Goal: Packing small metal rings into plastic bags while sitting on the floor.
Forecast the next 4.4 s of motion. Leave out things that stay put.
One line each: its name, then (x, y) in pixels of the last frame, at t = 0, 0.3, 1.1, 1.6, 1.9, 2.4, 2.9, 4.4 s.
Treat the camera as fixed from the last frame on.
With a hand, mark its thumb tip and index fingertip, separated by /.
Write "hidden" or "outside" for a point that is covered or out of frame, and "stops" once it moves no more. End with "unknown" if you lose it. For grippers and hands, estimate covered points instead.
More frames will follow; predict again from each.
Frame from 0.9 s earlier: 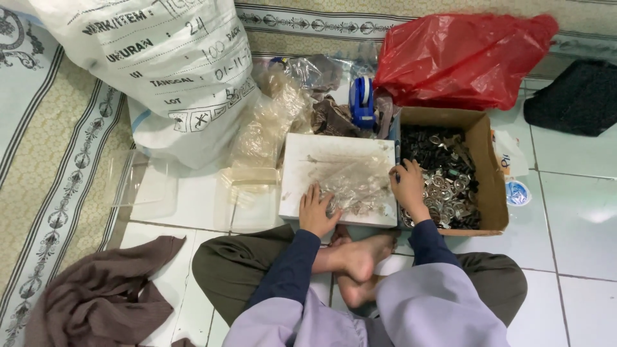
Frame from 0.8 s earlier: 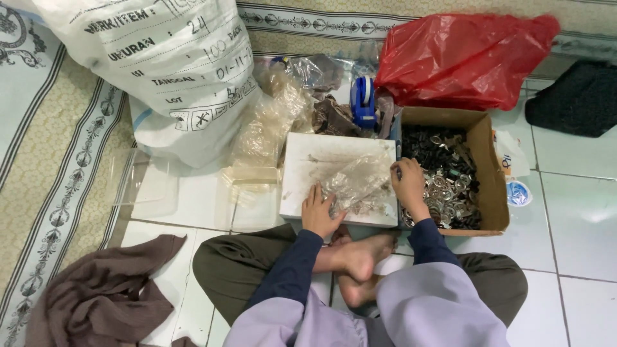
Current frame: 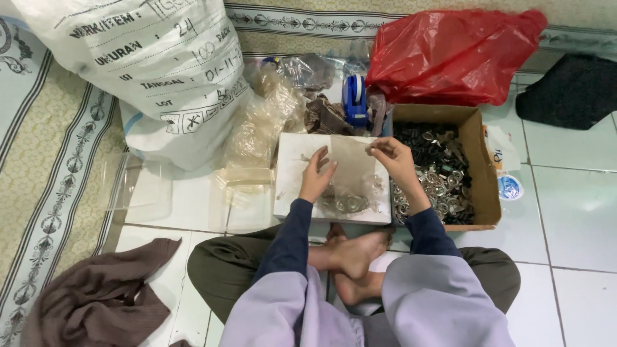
clear plastic bag of metal rings: (351, 176) (354, 180) (355, 187) (355, 186) (355, 186) (356, 188) stops
left hand: (337, 162)/(325, 146) (342, 155)/(342, 149) (338, 160)/(346, 161) (343, 163)/(342, 154) (346, 164)/(343, 147) (348, 163)/(348, 156) (341, 168)/(346, 168) (342, 171)/(346, 169)
right hand: (371, 151)/(370, 145) (376, 159)/(379, 147) (389, 166)/(382, 165) (383, 170)/(384, 151) (381, 171)/(384, 160) (382, 173)/(384, 165) (386, 170)/(380, 168) (384, 175)/(379, 172)

